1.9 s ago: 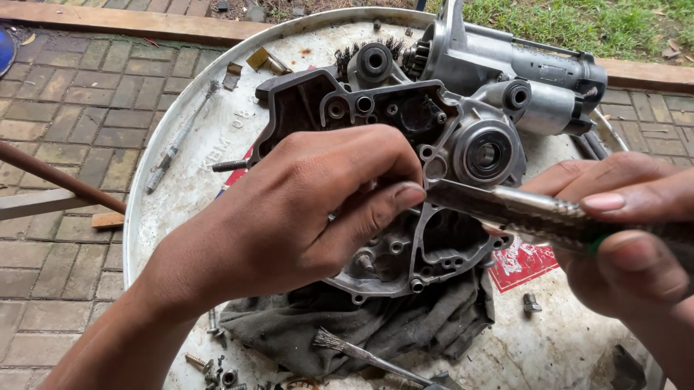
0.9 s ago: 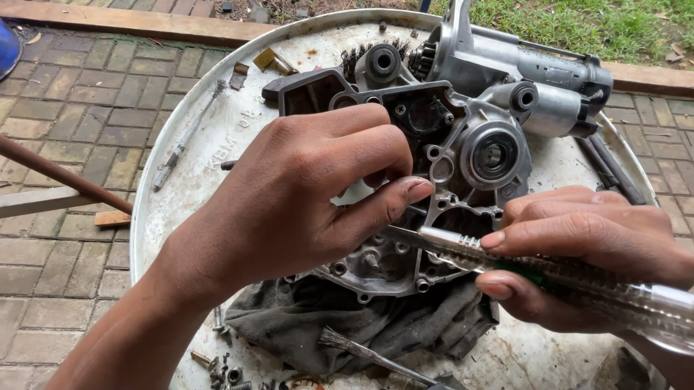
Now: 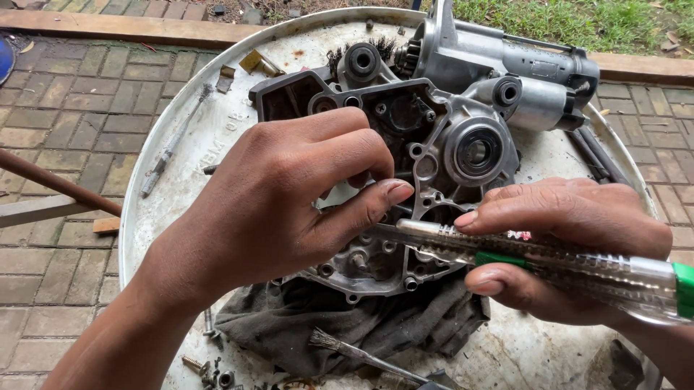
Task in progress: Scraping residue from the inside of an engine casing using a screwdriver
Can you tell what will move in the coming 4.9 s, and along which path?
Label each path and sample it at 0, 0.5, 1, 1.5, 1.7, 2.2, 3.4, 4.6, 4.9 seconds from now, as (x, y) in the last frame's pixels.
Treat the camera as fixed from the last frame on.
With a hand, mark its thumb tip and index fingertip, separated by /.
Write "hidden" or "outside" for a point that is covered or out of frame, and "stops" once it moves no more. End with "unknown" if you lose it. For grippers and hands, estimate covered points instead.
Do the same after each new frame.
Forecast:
clear utility knife with green cap: (537, 263) (505, 273) (508, 272) (516, 257) (504, 261) (489, 311) (403, 341) (413, 331) (413, 329)
left hand: (409, 185)/(378, 187) (407, 184)/(380, 186) (405, 189)/(378, 188) (401, 180)/(374, 186) (399, 175)/(372, 183) (397, 175)/(370, 183) (397, 188)/(365, 188) stops
right hand: (474, 279)/(475, 221) (443, 312)/(438, 246) (438, 302)/(445, 240) (455, 282)/(458, 218) (447, 285)/(438, 225) (419, 304)/(429, 270) (388, 351)/(414, 343) (397, 330)/(406, 317) (397, 327)/(410, 319)

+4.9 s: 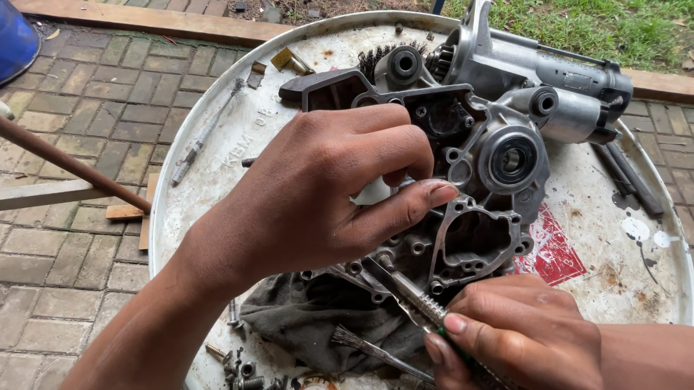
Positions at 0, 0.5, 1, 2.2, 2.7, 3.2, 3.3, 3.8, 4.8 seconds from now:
clear utility knife with green cap: (447, 330) (443, 332) (442, 336) (436, 341) (442, 334) (436, 342) (443, 335) (441, 334) (447, 332)
right hand: (430, 328)/(445, 320) (429, 330)/(438, 323) (429, 333)/(443, 324) (421, 342)/(441, 333) (420, 340)/(443, 336) (421, 339)/(448, 339) (424, 337)/(445, 333) (427, 333)/(444, 328) (431, 331)/(444, 317)

